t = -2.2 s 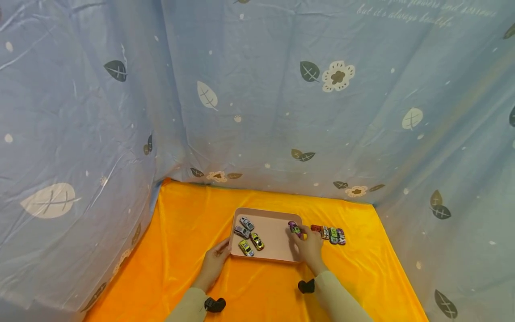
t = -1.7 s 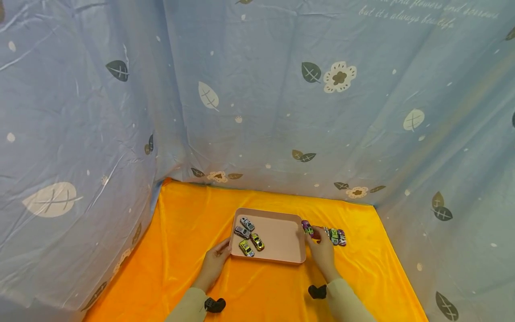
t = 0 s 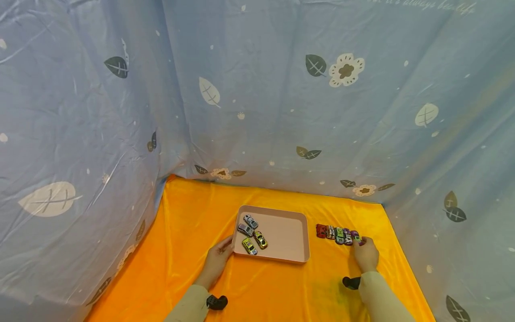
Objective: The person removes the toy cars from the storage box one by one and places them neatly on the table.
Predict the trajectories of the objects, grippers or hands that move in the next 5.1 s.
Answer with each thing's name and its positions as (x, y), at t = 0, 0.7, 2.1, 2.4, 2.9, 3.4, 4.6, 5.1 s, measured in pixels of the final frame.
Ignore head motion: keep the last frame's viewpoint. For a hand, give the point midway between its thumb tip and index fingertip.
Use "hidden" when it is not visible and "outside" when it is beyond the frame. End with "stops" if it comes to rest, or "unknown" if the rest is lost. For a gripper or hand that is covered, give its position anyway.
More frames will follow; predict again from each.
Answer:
right hand: (363, 241) (362, 241) (293, 230) (282, 232) (271, 239) (264, 240) stops

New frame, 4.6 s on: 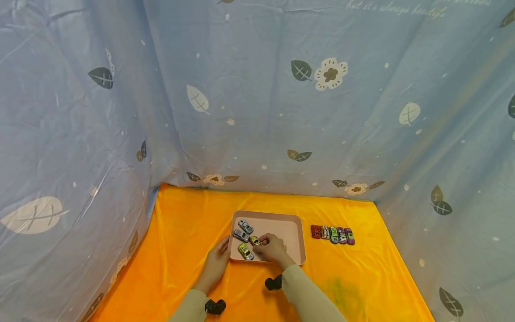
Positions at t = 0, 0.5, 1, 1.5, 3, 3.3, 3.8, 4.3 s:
yellow and black toy car: (255, 241) (257, 243) (278, 231) (299, 233) (318, 245) stops
right hand: (257, 247) (258, 246) (278, 234) (300, 234) (322, 247) (321, 247) (315, 239) (287, 237)

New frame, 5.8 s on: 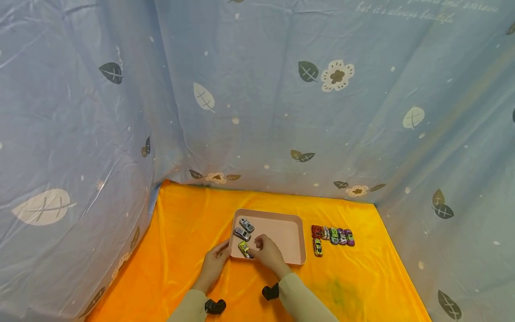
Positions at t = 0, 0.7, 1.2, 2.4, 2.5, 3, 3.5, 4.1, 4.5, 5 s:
yellow and silver toy car: (245, 250) (245, 247) (248, 247) (284, 233) (290, 232) (315, 235) (329, 241) (328, 245) stops
right hand: (252, 249) (250, 251) (251, 254) (285, 238) (292, 237) (318, 239) (333, 247) (332, 250) stops

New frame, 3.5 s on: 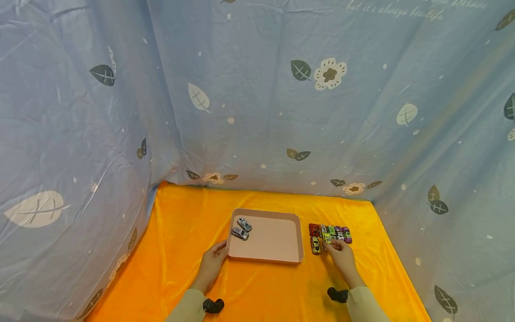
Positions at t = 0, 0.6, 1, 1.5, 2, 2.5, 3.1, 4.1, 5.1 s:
right hand: (330, 245) (329, 248) (329, 249) (329, 249) (329, 248) (333, 238) (303, 229) (251, 237) (243, 240)

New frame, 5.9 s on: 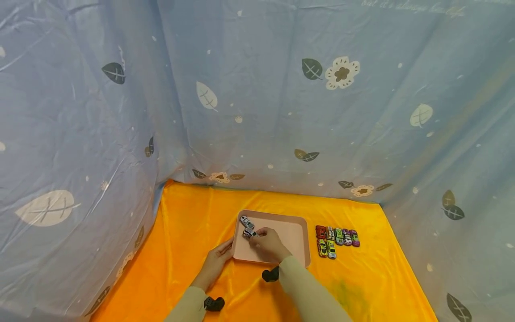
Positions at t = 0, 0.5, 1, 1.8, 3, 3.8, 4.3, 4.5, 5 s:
silver and black toy car: (249, 233) (275, 230) (302, 232) (330, 240) (341, 246) (340, 249) stops
right hand: (254, 240) (278, 234) (303, 236) (334, 244) (346, 254) (346, 253) (346, 253) (347, 253) (347, 245)

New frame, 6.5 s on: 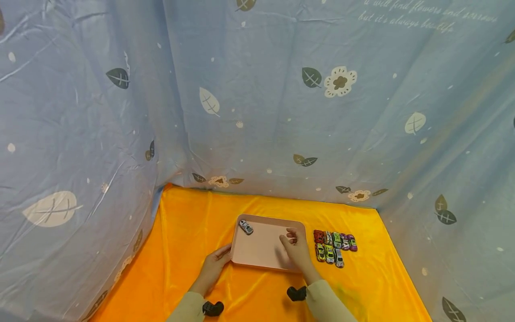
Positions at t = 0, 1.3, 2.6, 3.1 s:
right hand: (285, 235) (250, 234) (251, 237) (251, 238)

